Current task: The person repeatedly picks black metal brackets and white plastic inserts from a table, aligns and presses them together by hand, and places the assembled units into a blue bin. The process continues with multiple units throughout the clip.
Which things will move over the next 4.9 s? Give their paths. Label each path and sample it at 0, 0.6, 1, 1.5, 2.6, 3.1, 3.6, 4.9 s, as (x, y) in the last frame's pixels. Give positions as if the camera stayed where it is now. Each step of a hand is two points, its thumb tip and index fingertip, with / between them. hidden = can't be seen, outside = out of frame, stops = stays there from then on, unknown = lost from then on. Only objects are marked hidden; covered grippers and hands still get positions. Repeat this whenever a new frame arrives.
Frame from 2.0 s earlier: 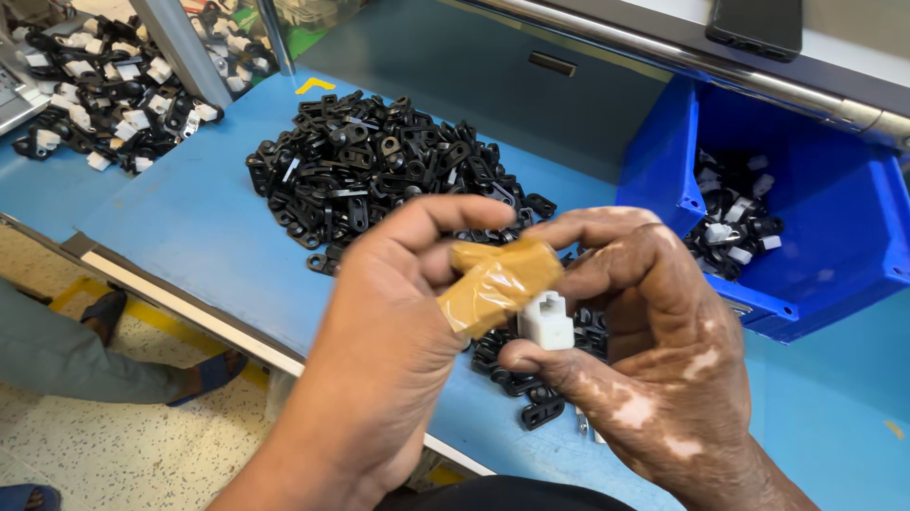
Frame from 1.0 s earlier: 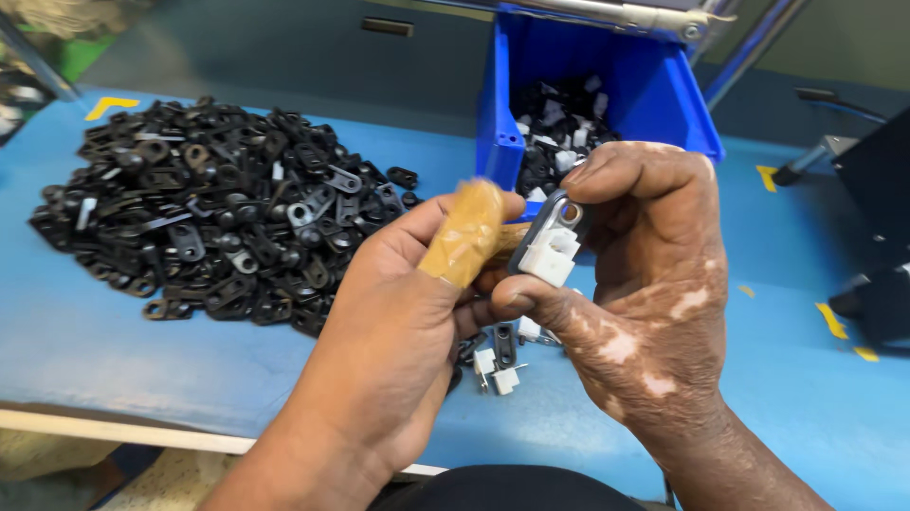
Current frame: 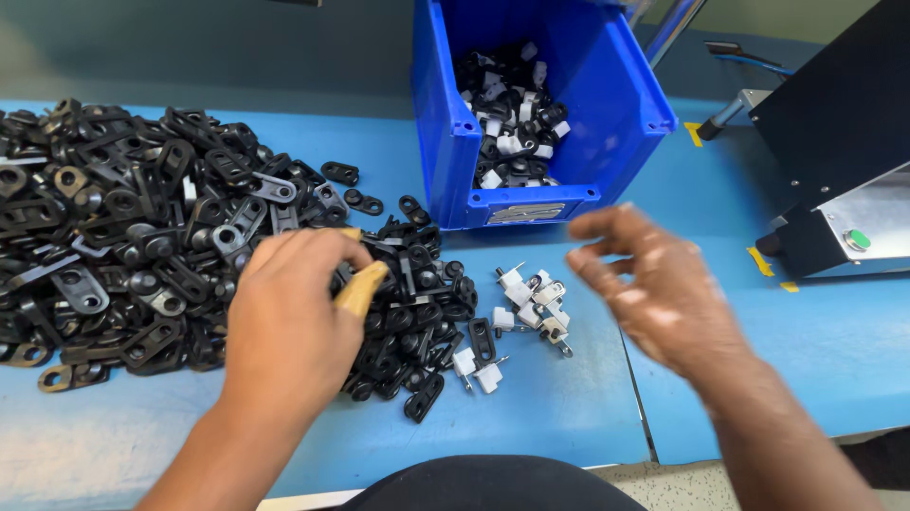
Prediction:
black metal bracket: hidden (345, 280) outside (469, 398) (441, 314) (459, 367) (549, 325) (572, 309)
white plastic insert: hidden hidden (535, 318) (550, 345) (471, 278) (484, 319) (583, 303) (608, 328)
left hand: (368, 285)/(357, 267) (365, 328)/(343, 282) outside (468, 377)/(493, 332) (435, 340)/(434, 283) (433, 357)/(434, 296) (503, 338)/(507, 296) (544, 295)/(544, 270)
right hand: (574, 263)/(583, 240) (501, 282)/(507, 271) (550, 327)/(552, 314) (548, 359)/(554, 328) (470, 292)/(469, 269) (476, 373)/(513, 309) (574, 333)/(611, 286) (605, 367)/(626, 300)

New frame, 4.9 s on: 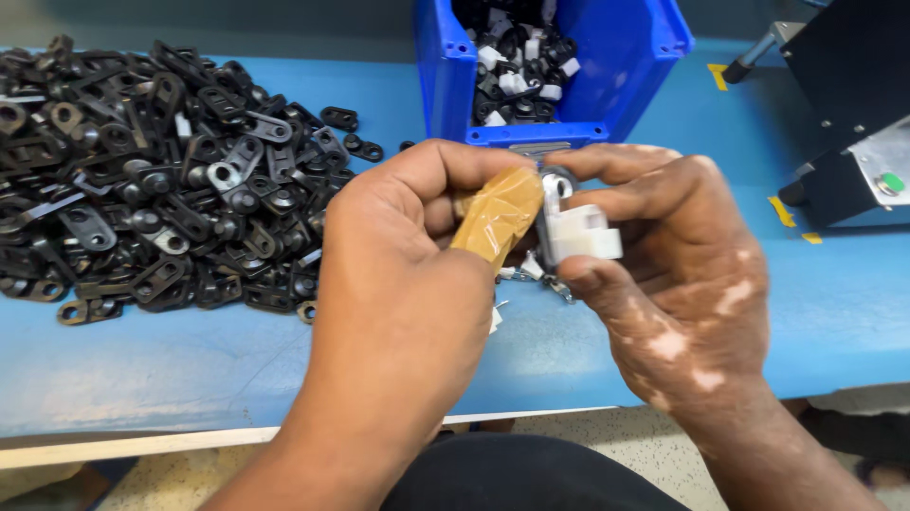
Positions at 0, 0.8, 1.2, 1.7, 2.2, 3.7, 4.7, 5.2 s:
black metal bracket: (546, 216) (509, 191) (552, 176) (493, 231) hidden hidden hidden hidden
white plastic insert: (583, 234) (518, 224) (539, 224) (507, 238) hidden hidden hidden hidden
black metal bracket: hidden hidden hidden hidden hidden (505, 210) (556, 221) (553, 243)
white plastic insert: hidden hidden hidden (479, 307) (479, 307) (533, 194) (564, 170) (556, 187)
left hand: (519, 205)/(523, 184) (503, 146)/(487, 116) (516, 189)/(506, 152) (460, 263)/(468, 226) (463, 262)/(474, 245) (487, 195)/(519, 211) (520, 237)/(539, 158) (516, 224)/(537, 171)
right hand: (571, 261)/(601, 201) (474, 263)/(542, 189) (492, 256)/(571, 196) (462, 260)/(503, 226) (481, 321)/(497, 276) (547, 235)/(561, 190) (567, 204)/(583, 156) (564, 216)/(574, 176)

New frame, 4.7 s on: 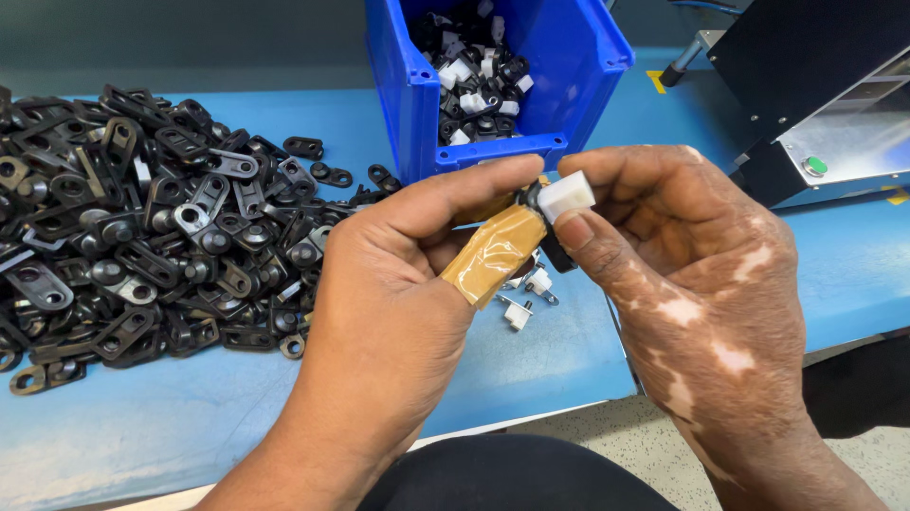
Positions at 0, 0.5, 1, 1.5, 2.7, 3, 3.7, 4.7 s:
black metal bracket: (550, 238) (551, 260) (533, 232) (590, 235) (853, 244) (840, 246) (744, 188) (500, 175)
white plastic insert: (566, 197) (564, 216) (558, 204) (648, 198) outside outside (834, 191) (488, 193)
left hand: (518, 257)/(528, 180) (513, 246)/(527, 192) (519, 252)/(523, 165) (576, 226)/(571, 193) (819, 226)/(797, 216) (819, 228)/(805, 208) (715, 200)/(713, 151) (468, 191)/(471, 152)
right hand: (561, 222)/(569, 174) (561, 235)/(564, 196) (563, 231)/(562, 185) (610, 247)/(661, 193) (866, 255)/outside (830, 255)/(867, 233) (744, 234)/(768, 198) (467, 245)/(535, 171)

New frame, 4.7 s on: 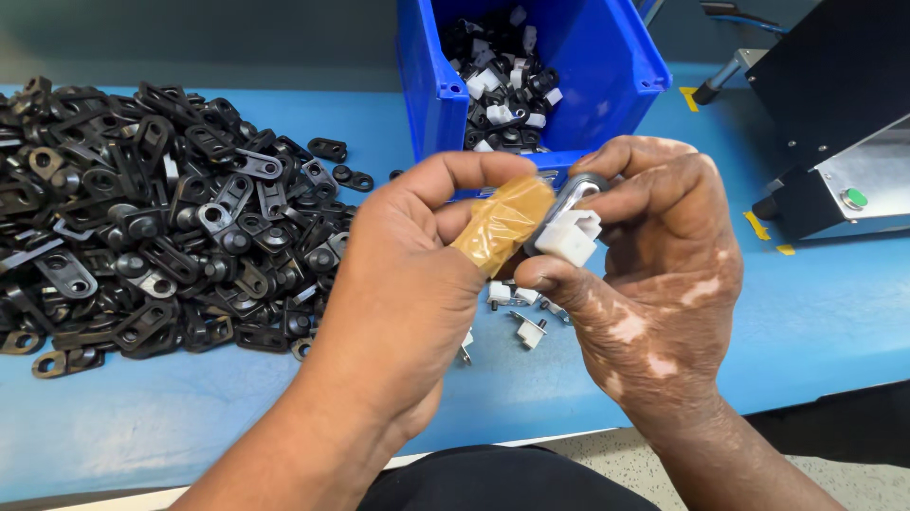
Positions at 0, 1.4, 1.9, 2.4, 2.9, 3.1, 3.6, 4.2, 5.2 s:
black metal bracket: hidden hidden (474, 254) (511, 249) (492, 268) (483, 270) (455, 245) (488, 252) (543, 238)
white plastic insert: hidden (489, 327) (558, 267) (547, 268) (533, 236) (527, 219) (494, 234) (517, 218) (585, 229)
left hand: (526, 220)/(528, 177) (433, 283)/(441, 257) (474, 227)/(484, 221) (490, 249)/(523, 235) (480, 287)/(496, 243) (443, 265)/(470, 263) (428, 235)/(463, 244) (491, 241)/(491, 169) (496, 275)/(487, 233)
right hand: (528, 280)/(599, 205) (489, 354)/(493, 328) (560, 289)/(564, 254) (546, 290)/(556, 255) (530, 253)/(539, 223) (529, 239)/(536, 196) (504, 253)/(493, 204) (515, 265)/(528, 196) (552, 272)/(620, 194)

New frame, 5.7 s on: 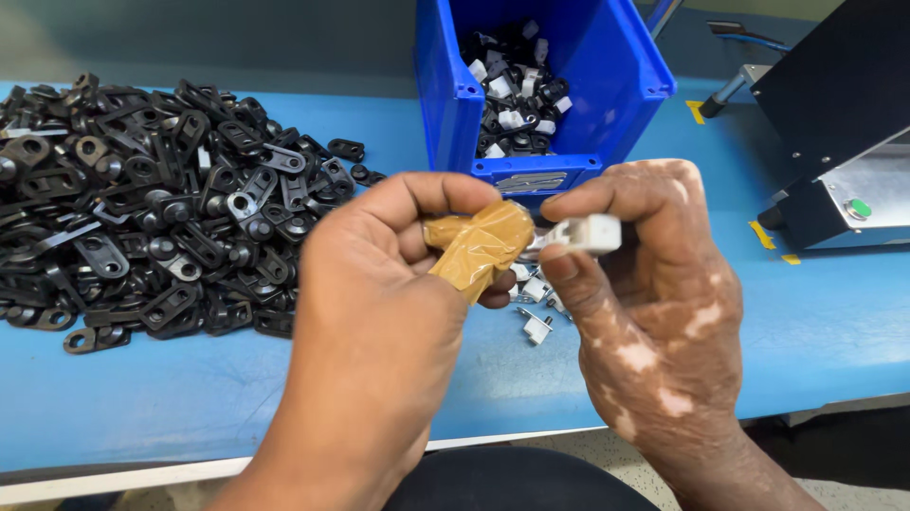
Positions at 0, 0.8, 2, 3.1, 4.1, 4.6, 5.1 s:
black metal bracket: (547, 237) (492, 213) (532, 213) hidden hidden hidden hidden
white plastic insert: (593, 234) (535, 242) (531, 248) hidden hidden hidden hidden
black metal bracket: hidden hidden hidden (438, 201) (512, 249) (485, 246) (505, 208)
white plastic insert: hidden hidden hidden (546, 281) (535, 216) (505, 212) (523, 192)
left hand: (503, 236)/(495, 206) (462, 235)/(443, 166) (481, 254)/(490, 196) (447, 218)/(442, 205) (477, 213)/(497, 226) (465, 210)/(478, 214) (483, 201)/(486, 162)
right hand: (536, 248)/(561, 207) (489, 247)/(519, 200) (489, 290)/(565, 221) (538, 301)/(534, 279) (536, 241)/(555, 196) (519, 231)/(506, 190) (521, 228)/(542, 168)

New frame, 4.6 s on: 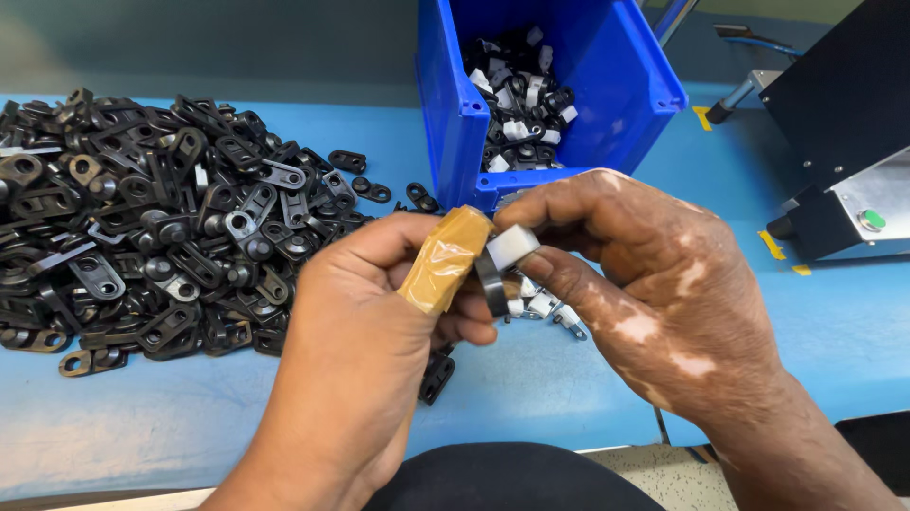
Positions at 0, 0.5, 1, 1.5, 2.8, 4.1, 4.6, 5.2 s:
black metal bracket: (491, 281) (512, 243) (543, 249) (494, 243) (310, 210) (301, 293) (381, 291) (627, 234)
white plastic insert: (512, 247) (530, 226) (580, 228) (526, 218) (386, 192) (311, 346) (378, 308) (641, 247)
left hand: (470, 245)/(483, 246) (489, 236)/(491, 193) (513, 241)/(512, 208) (477, 244)/(465, 211) (273, 272)/(260, 204) (289, 325)/(263, 247) (328, 267)/(336, 214) (547, 201)/(579, 209)
right hand: (527, 267)/(512, 224) (529, 264)/(551, 201) (570, 266)/(616, 212) (503, 257)/(562, 187) (327, 227)/(342, 189) (241, 447)/(303, 303) (318, 401)/(419, 227) (592, 287)/(649, 184)

